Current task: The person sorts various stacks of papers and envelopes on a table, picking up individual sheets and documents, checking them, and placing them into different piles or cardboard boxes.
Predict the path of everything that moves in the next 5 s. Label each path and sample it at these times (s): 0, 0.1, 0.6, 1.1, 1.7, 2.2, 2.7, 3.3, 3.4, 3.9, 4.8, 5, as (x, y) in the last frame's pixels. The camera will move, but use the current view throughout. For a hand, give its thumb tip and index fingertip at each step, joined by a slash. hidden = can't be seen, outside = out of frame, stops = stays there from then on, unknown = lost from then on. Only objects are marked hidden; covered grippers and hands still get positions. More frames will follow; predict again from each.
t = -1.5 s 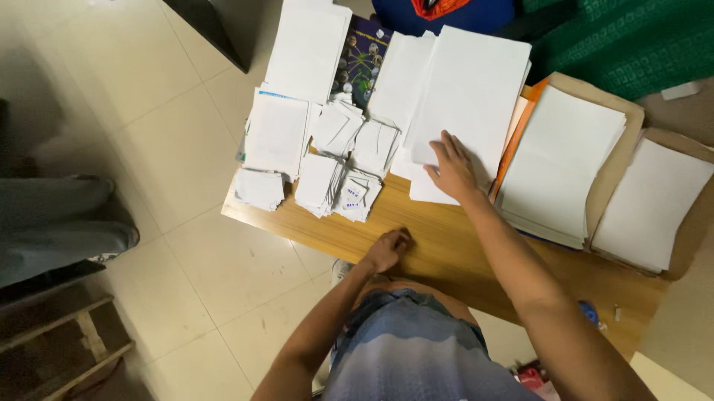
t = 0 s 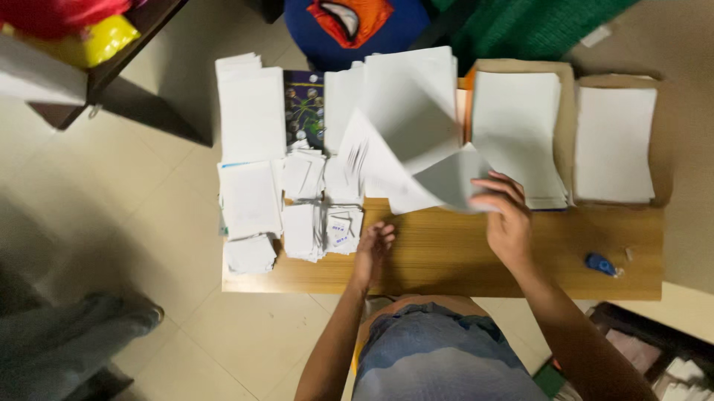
long white sheets printed on one side: (411, 173) (455, 212) (521, 240) (480, 295) (460, 277) (492, 271) (612, 187) (630, 145) (582, 150) (532, 125) (512, 133) (512, 133)
left hand: (370, 229)/(383, 225) (370, 220)/(396, 214) (480, 252)/(470, 222) (443, 279)/(426, 261) (412, 300)/(410, 286) (460, 291)/(455, 274) (572, 230)/(555, 207) (585, 205)/(554, 185) (544, 201)/(518, 180) (488, 174)/(477, 151) (396, 206)/(380, 192) (373, 170)/(351, 158)
right hand: (490, 200)/(477, 200) (528, 222)/(510, 217) (588, 214)/(599, 197) (513, 291)/(524, 273) (480, 306)/(478, 299) (524, 310)/(521, 306) (640, 262)/(626, 251) (684, 215)/(669, 201) (637, 202)/(629, 182) (569, 176)/(574, 155) (495, 245)/(489, 224) (455, 220)/(452, 200)

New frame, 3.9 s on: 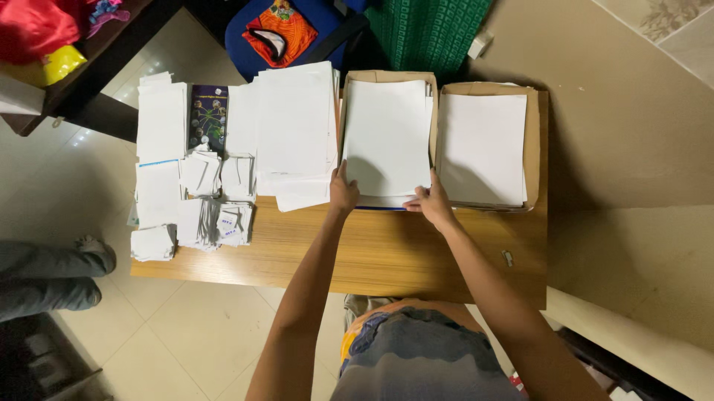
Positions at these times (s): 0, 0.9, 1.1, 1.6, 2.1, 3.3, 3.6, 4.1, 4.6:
short white sheet with faint marks: (296, 123) (296, 123) (283, 122) (298, 148) (276, 191) (317, 234) (317, 235) (311, 237) (287, 157)
short white sheet with small print marks: hidden hidden hidden (14, 58) (14, 58) (88, 85) (117, 90) (70, 126) (31, 135)
left hand: (353, 182)/(343, 160) (257, 204)/(242, 190) (247, 171)/(228, 159) (263, 198)/(270, 202) (252, 237)/(263, 244) (260, 162)/(241, 146) (258, 162)/(247, 147) (231, 212)/(230, 199) (233, 220)/(240, 198)
right hand: (420, 188)/(431, 169) (330, 245)/(339, 227) (284, 218)/(293, 200) (279, 249)/(284, 243) (295, 227)/(297, 229) (329, 265)/(347, 251) (326, 276)/(345, 261) (323, 267)/(331, 259) (286, 198)/(304, 182)

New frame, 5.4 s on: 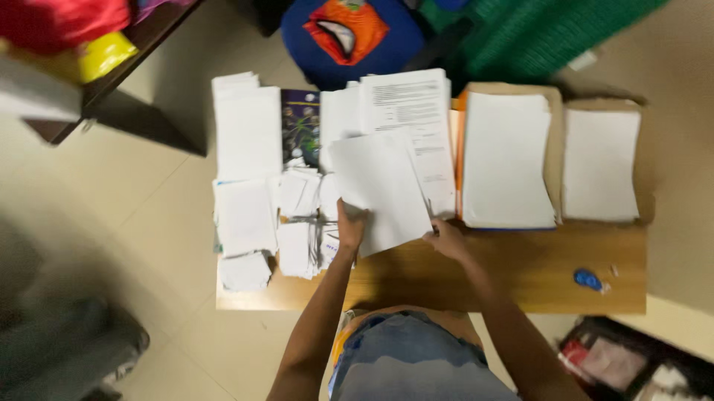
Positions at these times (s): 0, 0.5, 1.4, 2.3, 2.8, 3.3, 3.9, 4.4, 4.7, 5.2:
short white sheet with faint marks: (379, 192) (405, 240) (527, 282) (585, 165) (584, 150) stops
short white sheet with small print marks: (383, 187) (652, 239) outside outside hidden hidden hidden hidden hidden hidden
long printed legal document: (411, 128) (411, 128) (411, 128) (411, 128) (411, 128) (411, 128) (411, 128) (411, 128) (411, 128) (390, 128)
left hand: (367, 211)/(346, 196) (399, 260)/(402, 246) (516, 271)/(516, 258) (594, 215)/(571, 197) (556, 274)/(548, 262) (458, 293)/(443, 275) (397, 298)/(394, 285) (350, 308)/(352, 296) (363, 280)/(367, 270) (363, 271)/(368, 262)
right hand: (422, 235)/(428, 221) (439, 239)/(423, 223) (587, 302)/(583, 295) (644, 216)/(643, 210) (649, 184)/(683, 159) (617, 214)/(622, 200) (445, 272)/(440, 263) (398, 192)/(393, 176) (382, 198)/(384, 174) (393, 175)/(397, 171)

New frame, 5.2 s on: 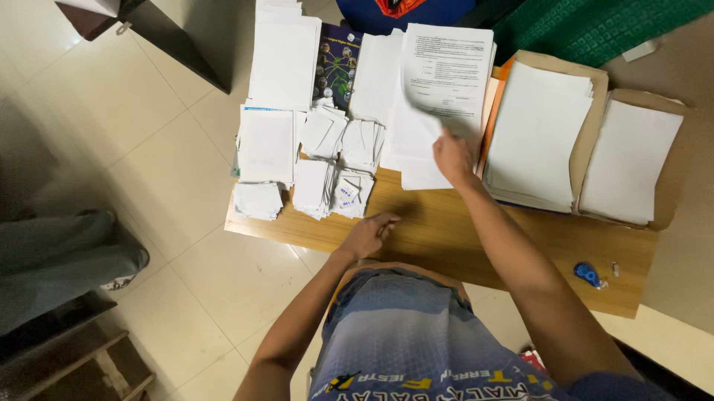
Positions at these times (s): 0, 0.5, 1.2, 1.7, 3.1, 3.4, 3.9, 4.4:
long printed legal document: (444, 95) (478, 117) (464, 127) (471, 128) (432, 189) stops
short printed sheet with smudged back: hidden (455, 156) (440, 177) (433, 179) (431, 167) (429, 162) (422, 156) (421, 158)
left hand: (391, 227)/(396, 220) (400, 171)/(413, 171) (404, 195)/(408, 176) (406, 193)/(401, 184) (383, 155)/(409, 155) (382, 155)/(372, 128) (398, 177)/(381, 160) (386, 183)/(377, 166)
right hand: (439, 142)/(443, 138) (466, 208)/(466, 212) (478, 205)/(471, 218) (458, 225)/(454, 222) (458, 233)/(459, 215) (454, 232)/(454, 217) (447, 230)/(441, 223) (436, 240)/(435, 227)

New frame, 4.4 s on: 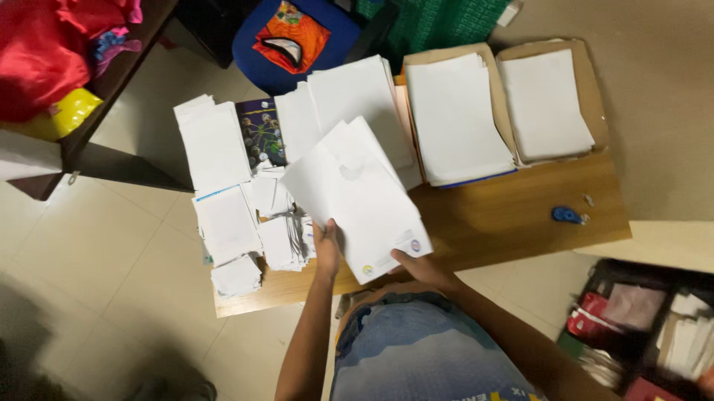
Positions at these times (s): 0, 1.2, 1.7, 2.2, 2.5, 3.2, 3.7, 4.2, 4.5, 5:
long printed legal document: (370, 209) (478, 82) (453, 113) stops
short printed sheet with smudged back: (348, 187) (360, 221) (411, 235) (476, 184) (475, 132) (549, 103) stops
short blank white sheet: (357, 100) (357, 100) (357, 100) (357, 100) (357, 100) (357, 100) (357, 100) (350, 126) (348, 147) (383, 171)
left hand: (330, 221)/(318, 209) (363, 253)/(362, 248) (410, 259)/(411, 258) (455, 201)/(447, 198) (462, 160)/(435, 146) (449, 182)/(453, 170) (344, 182)/(326, 178) (329, 180)/(323, 178) (336, 201)/(329, 191) (381, 224)/(384, 225)
right hand: (395, 252)/(391, 241) (538, 159)/(539, 128) (484, 189)/(484, 172) (529, 214)/(521, 207) (521, 160)/(519, 151) (583, 131)/(589, 123) (517, 187)/(528, 164) (416, 219)/(414, 204) (400, 202)/(400, 197) (405, 186)/(403, 179)

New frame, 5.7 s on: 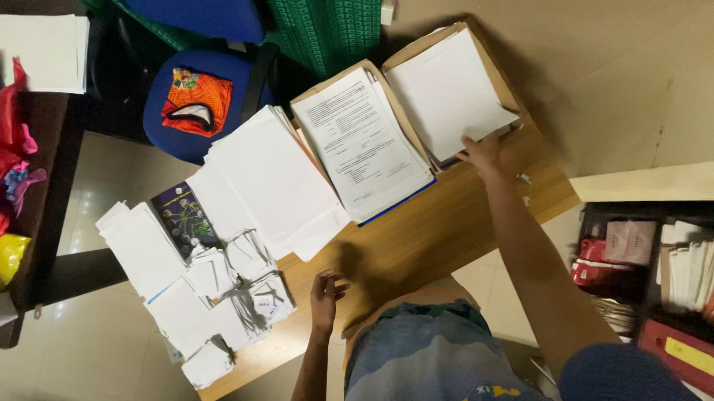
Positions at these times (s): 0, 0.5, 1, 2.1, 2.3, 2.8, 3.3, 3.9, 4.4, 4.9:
long blank white sheet: (276, 182) (276, 182) (276, 182) (276, 182) (253, 170) (270, 269) (321, 254) (362, 126) stops
left hand: (331, 278)/(333, 271) (399, 261)/(401, 254) (378, 281)/(375, 275) (260, 335)/(261, 325) (253, 319)/(256, 309) (256, 278)/(254, 263) (288, 267)/(290, 259) (337, 153)/(316, 145) (355, 148)/(335, 138) (357, 184)/(349, 169)
right hand: (464, 138)/(480, 123) (464, 140)/(463, 111) (460, 155)/(458, 139) (282, 220)/(268, 207) (270, 215)/(272, 214) (291, 327)/(288, 317) (343, 261)/(344, 249) (398, 124)/(401, 107) (397, 125)/(392, 106) (394, 160)/(389, 139)

